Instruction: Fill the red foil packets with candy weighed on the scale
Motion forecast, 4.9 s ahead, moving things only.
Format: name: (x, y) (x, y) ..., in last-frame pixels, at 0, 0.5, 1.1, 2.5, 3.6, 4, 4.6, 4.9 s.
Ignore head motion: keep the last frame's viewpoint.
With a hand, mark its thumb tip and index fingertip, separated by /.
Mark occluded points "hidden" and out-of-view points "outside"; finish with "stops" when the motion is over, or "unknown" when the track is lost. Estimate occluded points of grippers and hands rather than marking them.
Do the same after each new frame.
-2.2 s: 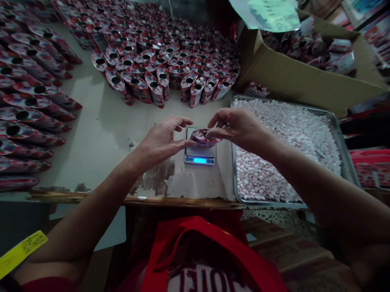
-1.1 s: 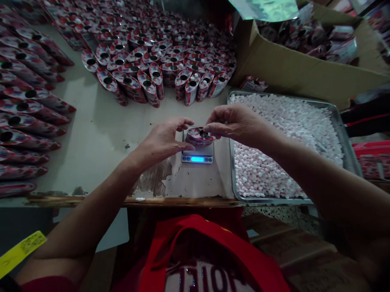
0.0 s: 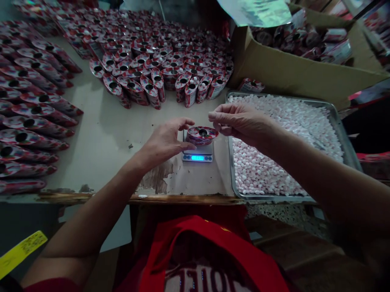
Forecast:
red foil packet: (202, 135) (202, 134) (147, 93) hidden hidden hidden hidden hidden
red foil packet: (151, 92) (151, 92) (151, 92) (151, 92) (204, 134) (232, 117) (85, 58) (52, 57)
left hand: (194, 147)/(195, 125) (194, 148)/(195, 126) (153, 99)/(152, 88) (172, 131)/(171, 117) (208, 138)/(206, 127) (230, 120)/(241, 115) (89, 60)/(77, 38) (54, 64)/(42, 44)
right hand: (201, 112)/(218, 123) (197, 117)/(212, 125) (178, 93)/(180, 93) (232, 118)/(231, 109) (253, 123)/(253, 117) (253, 120)/(247, 120) (252, 114)/(251, 105) (145, 99)/(145, 99)

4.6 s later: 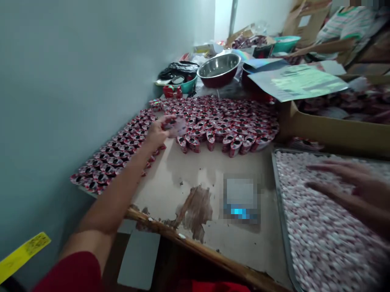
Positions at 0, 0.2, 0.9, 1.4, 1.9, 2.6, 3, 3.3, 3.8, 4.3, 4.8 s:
red foil packet: (175, 127) (159, 124) hidden hidden hidden hidden hidden hidden hidden hidden hidden
red foil packet: (193, 143) (193, 143) (221, 169) (249, 192) (249, 192) (251, 192) (295, 175) (289, 173) (254, 174) (244, 191) (244, 191)
left hand: (179, 131)/(177, 121) (161, 130)/(159, 121) (164, 136)/(163, 131) (194, 169)/(193, 155) (214, 174)/(212, 162) (249, 198)/(251, 184) (290, 185)/(304, 189) (283, 183)/(299, 187) (262, 184)/(252, 168) (226, 187)/(223, 174) (219, 174)/(217, 163)
right hand: (310, 182)/(308, 171) (206, 156)/(204, 154) (224, 170)/(226, 173) (296, 213)/(293, 200) (347, 211)/(347, 213) (323, 206)/(316, 200) (310, 182)/(306, 179) (297, 182)/(298, 177) (290, 185)/(290, 177) (280, 179)/(281, 177) (272, 176)/(271, 174)

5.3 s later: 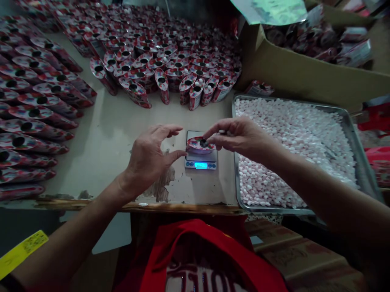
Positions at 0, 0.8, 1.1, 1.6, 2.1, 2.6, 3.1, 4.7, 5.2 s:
red foil packet: (201, 146) (201, 146) (201, 146) (207, 145) (58, 48) (75, 73) hidden hidden hidden
red foil packet: (135, 92) (135, 92) (135, 92) (135, 92) (132, 86) (181, 123) (203, 140) (289, 105) (225, 122)
left hand: (183, 150)/(181, 128) (186, 147)/(184, 123) (189, 152)/(189, 129) (205, 149)/(207, 139) (68, 54)/(67, 40) (90, 74)/(87, 68) (154, 130)/(152, 114) (269, 115)/(280, 114) (232, 134)/(219, 115)
right hand: (204, 141)/(205, 141) (253, 129)/(251, 113) (224, 113)/(226, 130) (205, 89)/(217, 115) (134, 92)/(133, 95) (191, 120)/(187, 123) (234, 124)/(237, 120) unknown

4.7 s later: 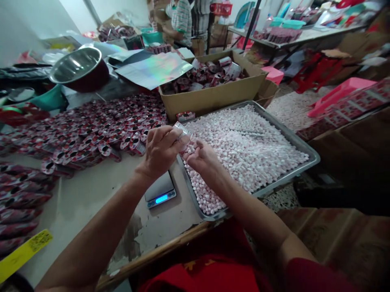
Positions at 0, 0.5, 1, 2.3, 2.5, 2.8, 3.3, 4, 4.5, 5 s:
red foil packet: (181, 134) (150, 163) (146, 182) (143, 183) (147, 181) (147, 181) (152, 178) (152, 178) (152, 178) (117, 171)
left hand: (181, 142)/(188, 137) (163, 167)/(152, 156) (126, 190)/(118, 178) (121, 197)/(113, 180) (123, 197)/(116, 180) (124, 197)/(119, 179) (123, 197)/(123, 179) (135, 194)/(126, 174) (143, 192)/(138, 173) (119, 172)/(115, 166)

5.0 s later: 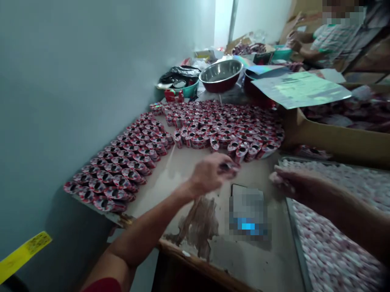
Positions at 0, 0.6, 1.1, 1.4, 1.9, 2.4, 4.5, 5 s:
red foil packet: (227, 169) (172, 122) (167, 131) (168, 136) hidden hidden hidden hidden
red foil packet: (178, 140) (179, 139) (184, 150) (243, 198) (257, 205) stops
bunch of red foil packets: (177, 120) (177, 120) (177, 120) (177, 120) (177, 120) (180, 114) (196, 140) (204, 147)
left hand: (234, 173)/(230, 164) (172, 124)/(175, 120) (171, 130)/(173, 130) (167, 134)/(164, 132) (164, 124)/(159, 115) unknown

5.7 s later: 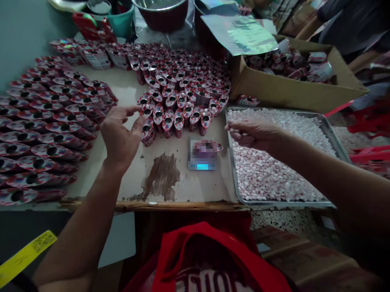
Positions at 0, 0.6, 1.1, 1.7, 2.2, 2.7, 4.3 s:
red foil packet: (208, 148) (207, 148) (207, 149) (207, 149) (207, 149) (206, 147) (115, 80)
left hand: (146, 118)/(143, 108) (179, 138)/(174, 123) (181, 141)/(179, 131) (186, 168)/(183, 154) (189, 164)/(185, 147) (195, 173)/(189, 155) (112, 74)/(117, 71)
right hand: (223, 126)/(228, 131) (215, 144)/(207, 147) (205, 136)/(207, 137) (259, 145)/(257, 133) (225, 151)/(233, 153) (214, 144)/(212, 145) unknown

